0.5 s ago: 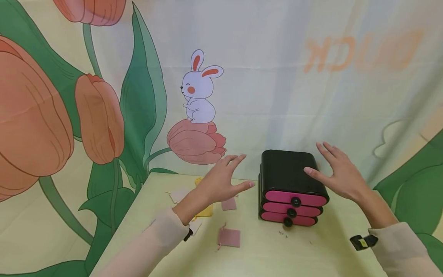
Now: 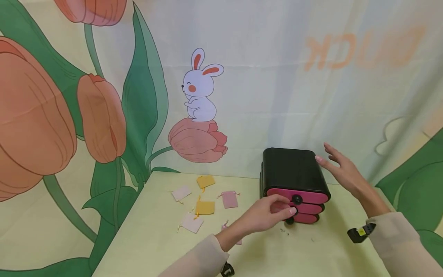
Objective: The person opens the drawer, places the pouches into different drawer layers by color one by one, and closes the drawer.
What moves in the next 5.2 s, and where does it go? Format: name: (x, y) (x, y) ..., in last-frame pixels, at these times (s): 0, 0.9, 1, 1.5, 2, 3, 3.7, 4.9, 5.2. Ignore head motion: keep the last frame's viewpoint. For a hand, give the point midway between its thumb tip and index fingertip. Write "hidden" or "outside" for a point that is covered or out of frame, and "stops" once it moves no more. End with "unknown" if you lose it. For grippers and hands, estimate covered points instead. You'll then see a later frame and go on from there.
pink drawer with black knob: (297, 196) (298, 196) (298, 196) (301, 207) (303, 214) stops
pink drawstring pouch: (231, 234) (231, 234) (231, 234) (231, 234) (231, 234) (231, 234) (231, 234) (252, 214) (278, 205)
left hand: (286, 200) (296, 191) (297, 192) (303, 212) (306, 227) (292, 238) (225, 219) (245, 200) (269, 190)
right hand: (313, 150) (308, 163) stops

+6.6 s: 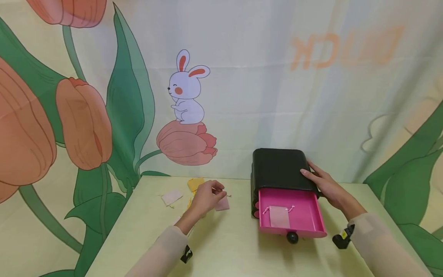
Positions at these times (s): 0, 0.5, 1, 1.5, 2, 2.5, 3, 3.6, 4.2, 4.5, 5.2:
pink drawer with black knob: (292, 214) (292, 214) (292, 214) (292, 214) (292, 214) (292, 214) (292, 214) (291, 213) (287, 196) stops
pink drawer with black knob: hidden hidden hidden hidden hidden hidden hidden hidden (293, 208) (293, 208) (285, 214)
pink drawstring pouch: (222, 203) (222, 202) (223, 198) (264, 193) (305, 212) (306, 218) (305, 216) (305, 216) hidden hidden hidden
left hand: (225, 187) (217, 190) (218, 186) (253, 180) (291, 196) (293, 200) (296, 231) (291, 233) (286, 201) (284, 205) (285, 212)

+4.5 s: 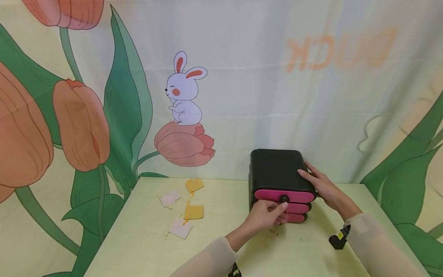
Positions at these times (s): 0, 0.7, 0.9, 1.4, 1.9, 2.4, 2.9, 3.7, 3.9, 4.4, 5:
pink drawer with black knob: (289, 208) (283, 214) (285, 218) (286, 225) stops
yellow drawstring pouch: (195, 212) (195, 212) (195, 212) (195, 212) (195, 212) (195, 212) (195, 214) (261, 216) (271, 221) (272, 228) (272, 228)
left hand: (282, 205) (282, 212) (286, 225) (288, 240) (255, 242) (197, 207) (188, 208) (251, 204) (261, 208) (264, 211) (205, 192)

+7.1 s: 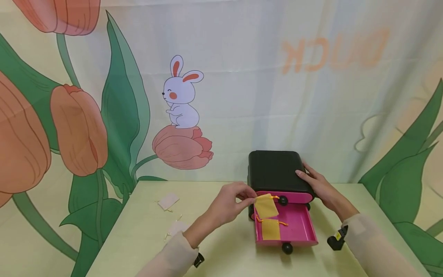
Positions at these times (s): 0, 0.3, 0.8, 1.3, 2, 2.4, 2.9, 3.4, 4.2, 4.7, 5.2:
pink drawer with black knob: (284, 225) (284, 225) (284, 225) (284, 225) (284, 225) (284, 225) (280, 215) (280, 208) stops
yellow drawstring pouch: (266, 206) (283, 219) (295, 227) (295, 230) (291, 221) (291, 221) (291, 221) hidden hidden hidden hidden
left hand: (253, 196) (271, 206) (282, 214) (283, 216) (285, 255) (287, 240) (281, 216) (275, 213) (178, 216) (190, 215) (261, 220)

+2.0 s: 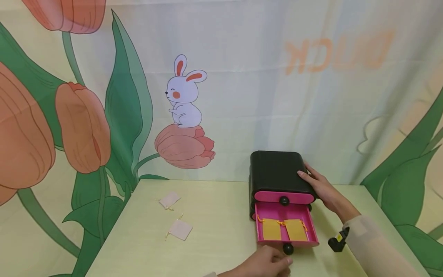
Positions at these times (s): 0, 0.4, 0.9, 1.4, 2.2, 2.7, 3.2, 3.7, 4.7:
pink drawer with black knob: (285, 226) (286, 225) (281, 215) (281, 208) stops
pink drawer with black knob: hidden hidden hidden (281, 220) (281, 220) (281, 220) (281, 220) (281, 220) (283, 233)
left hand: (286, 255) (288, 240) (282, 217) (276, 213) (179, 215) (191, 214) (262, 220) (276, 216) (282, 244)

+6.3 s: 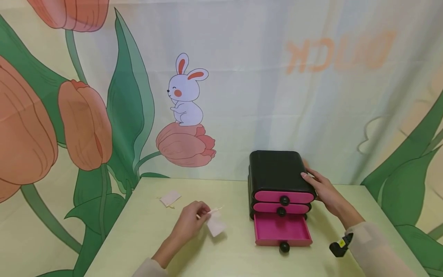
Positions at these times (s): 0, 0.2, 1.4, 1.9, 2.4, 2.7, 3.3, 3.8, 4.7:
white drawstring pouch: (216, 225) (248, 225) (269, 230) (269, 230) (269, 230) (269, 230) (269, 230) (269, 230) hidden
white drawstring pouch: (170, 198) (170, 198) (170, 198) (170, 198) (171, 200) (174, 200) (239, 214) (283, 225) (290, 228)
left hand: (211, 208) (240, 208) (233, 207) (176, 193) (168, 198) (175, 200) (231, 204) (271, 213) (277, 216)

